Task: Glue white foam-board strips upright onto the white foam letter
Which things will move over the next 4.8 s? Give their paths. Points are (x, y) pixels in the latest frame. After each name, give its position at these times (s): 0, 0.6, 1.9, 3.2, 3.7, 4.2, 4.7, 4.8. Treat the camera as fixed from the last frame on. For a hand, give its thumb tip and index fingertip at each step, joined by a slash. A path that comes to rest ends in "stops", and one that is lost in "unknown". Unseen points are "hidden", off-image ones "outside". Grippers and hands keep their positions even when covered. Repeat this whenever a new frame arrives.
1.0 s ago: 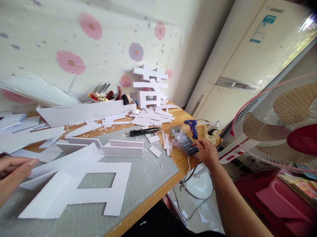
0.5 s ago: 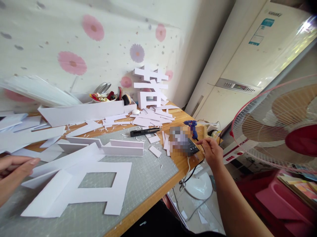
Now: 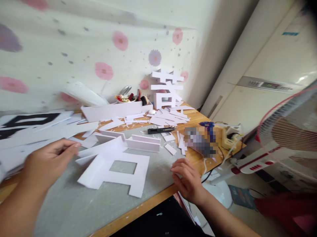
white foam letter with upright strips: (113, 161) (114, 163) (121, 166) (123, 167) stops
left hand: (76, 148)/(76, 148) (69, 197)/(76, 192) (85, 203)/(92, 186) (96, 196)/(107, 182) (97, 195)/(106, 188) (96, 195)/(102, 195) stops
right hand: (176, 173)/(172, 172) (137, 206)/(130, 193) (108, 200)/(115, 172) (111, 191)/(112, 177) stops

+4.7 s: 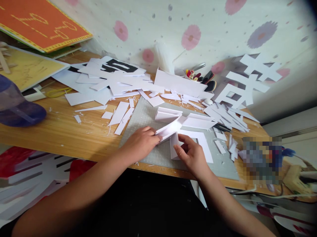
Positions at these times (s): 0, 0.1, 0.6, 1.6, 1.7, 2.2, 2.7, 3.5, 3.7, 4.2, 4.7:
left hand: (158, 141)/(158, 143) (158, 141)/(158, 143) (157, 141)/(158, 143) (157, 141)/(158, 143) (157, 141)/(158, 143) (156, 141)/(158, 144) (157, 142)/(157, 143) (157, 141)/(157, 143) (157, 141)/(157, 144) (157, 141)/(159, 141) (157, 138)/(161, 130)
right hand: (174, 145)/(173, 137) (174, 145)/(173, 137) (174, 146)/(173, 137) (174, 146)/(172, 137) (174, 146)/(172, 137) (174, 147)/(172, 137) (174, 147)/(172, 137) (174, 147)/(172, 138) (174, 147)/(172, 138) (174, 145)/(171, 137) (201, 153)/(197, 146)

